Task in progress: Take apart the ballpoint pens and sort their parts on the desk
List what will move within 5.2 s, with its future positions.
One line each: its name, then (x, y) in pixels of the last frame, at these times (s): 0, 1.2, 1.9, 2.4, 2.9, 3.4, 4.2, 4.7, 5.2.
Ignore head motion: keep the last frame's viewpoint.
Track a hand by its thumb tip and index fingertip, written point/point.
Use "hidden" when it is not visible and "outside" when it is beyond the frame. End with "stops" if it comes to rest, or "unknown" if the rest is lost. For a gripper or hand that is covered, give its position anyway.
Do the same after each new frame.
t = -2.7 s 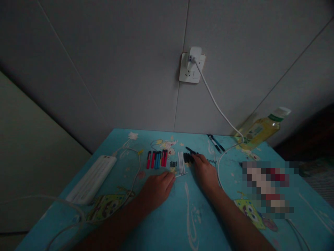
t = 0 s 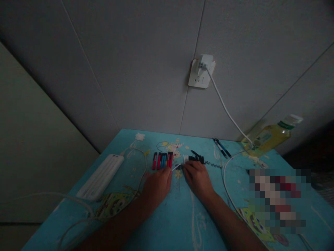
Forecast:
white ink refill: (176, 167) (189, 167) (189, 167) (189, 167) (189, 167) (189, 167) (189, 167) (189, 167) hidden
left hand: (171, 173)/(171, 175) (176, 177)/(175, 180) (177, 178)/(176, 181) (176, 178)/(175, 181) (177, 178)/(176, 181) (177, 179)/(176, 182) (176, 179)/(176, 182) (177, 179)/(177, 181) (176, 178)/(181, 169)
right hand: (186, 169)/(183, 166) (195, 175)/(192, 170) (192, 174)/(189, 170) (192, 175)/(189, 172) (194, 171)/(190, 164) (199, 152)/(198, 151) (199, 149)/(198, 147) (200, 149)/(199, 148) (183, 172)/(179, 169)

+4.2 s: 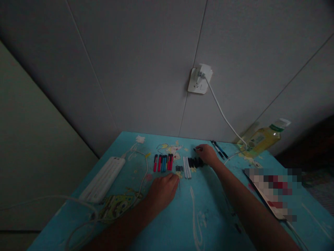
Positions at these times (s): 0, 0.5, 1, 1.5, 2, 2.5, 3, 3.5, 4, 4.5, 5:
blue pen barrel: hidden hidden hidden (181, 174) (179, 174) (170, 169) (156, 155) hidden hidden hidden (154, 163)
left hand: (177, 180)/(177, 183) (178, 180)/(177, 182) (177, 179)/(181, 170) (179, 179)/(182, 171) (177, 170)/(173, 165) (168, 162)/(164, 156) (157, 156)/(157, 148) (155, 160)/(155, 154) (156, 160)/(156, 159) (156, 161)/(157, 161) (176, 176)/(179, 171)
right hand: (198, 151)/(197, 149) (199, 151)/(197, 150) (184, 173)/(180, 170) (190, 173)/(189, 174) (183, 183)/(179, 182) (187, 176)/(184, 176) stops

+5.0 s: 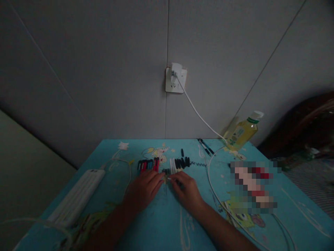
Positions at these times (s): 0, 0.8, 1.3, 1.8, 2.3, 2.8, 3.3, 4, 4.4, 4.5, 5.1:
dark ballpoint pen: (204, 147) (204, 147) (204, 147) (204, 147) (204, 147) (204, 147) (204, 147) (203, 145) (202, 143) (202, 145) (174, 172)
small white pen plunger: (169, 178) (172, 157) (173, 147) hidden hidden hidden hidden hidden hidden hidden hidden
left hand: (161, 181)/(164, 175) (164, 185)/(164, 186) (165, 187)/(165, 189) (165, 188)/(165, 189) (166, 188)/(166, 188) (165, 188)/(166, 189) (164, 188)/(165, 189) (164, 190)/(165, 190) (165, 189)/(165, 191) (164, 188)/(165, 191) (165, 183)/(174, 177)
right hand: (172, 181)/(168, 179) (170, 185)/(166, 183) (174, 148)/(174, 148) (173, 148)/(173, 147) (172, 148)/(170, 144) (170, 142)/(170, 143) (158, 147)/(159, 148) (193, 141)/(191, 140) (206, 148)/(207, 147) (205, 148)/(207, 148) (176, 176)/(172, 178)

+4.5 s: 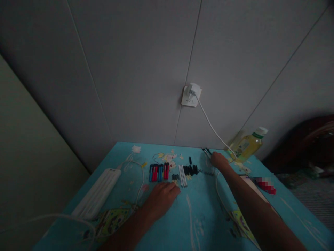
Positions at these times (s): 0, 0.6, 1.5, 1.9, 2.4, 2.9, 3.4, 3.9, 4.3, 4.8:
dark ballpoint pen: (208, 154) (186, 178) (183, 190) (182, 189) (181, 190) (182, 189) (180, 189) (180, 189) (180, 189) (182, 195)
left hand: (175, 192)/(176, 195) (177, 187)/(186, 182) (173, 194)/(181, 189) (175, 194)/(180, 188) (175, 194)/(181, 188) (176, 193)/(181, 187) (176, 193)/(180, 186) (176, 193)/(180, 187) (176, 193)/(180, 187) (181, 199)/(178, 200)
right hand: (211, 158)/(213, 157) (188, 181)/(184, 183) (189, 188)/(187, 197) (188, 192)/(184, 189) (187, 191)/(184, 189) (188, 191)/(185, 190) (205, 174)/(201, 172) (208, 176)/(203, 171) (204, 177)/(200, 172) (185, 194)/(186, 202)

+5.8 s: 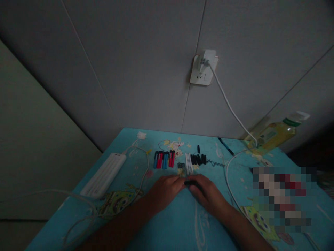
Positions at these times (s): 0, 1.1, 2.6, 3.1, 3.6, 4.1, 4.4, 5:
black pen grip: hidden hidden (200, 170) (191, 181) (193, 183) (200, 170) (204, 170) (202, 168)
white ink refill: hidden hidden (184, 166) (188, 173) (185, 180) (187, 177) (188, 179) (187, 180)
left hand: (184, 187)/(184, 185) (184, 187)/(184, 184) (177, 174)/(177, 175) (184, 179)/(184, 183) (187, 184)/(183, 192) (184, 182)/(182, 186) stops
right hand: (191, 188)/(187, 182) (192, 186)/(189, 185) (203, 174)/(198, 167) (194, 184)/(191, 179) (194, 187)/(189, 183) (202, 174)/(199, 170) (204, 173)/(203, 168) (197, 181)/(193, 179)

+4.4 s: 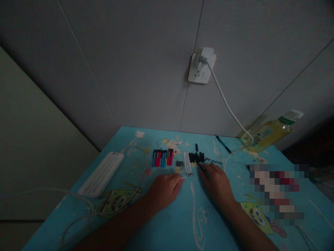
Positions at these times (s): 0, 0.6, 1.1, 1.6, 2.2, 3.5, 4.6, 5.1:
white ink refill: (186, 177) (185, 178) (181, 168) (180, 167) (181, 168) (181, 169) (188, 164) (187, 159)
left hand: (182, 181)/(180, 184) (182, 181)/(180, 185) (177, 174)/(176, 178) (176, 173)/(175, 178) (176, 174)/(175, 179) (176, 175)/(175, 179) (171, 171)/(175, 161) (178, 173)/(183, 165)
right hand: (201, 170)/(201, 166) (195, 178)/(191, 176) (189, 165)/(188, 165) (185, 166)/(185, 167) (186, 167)/(184, 165) (185, 168)/(182, 164) (193, 170)/(190, 166) (186, 174)/(183, 169)

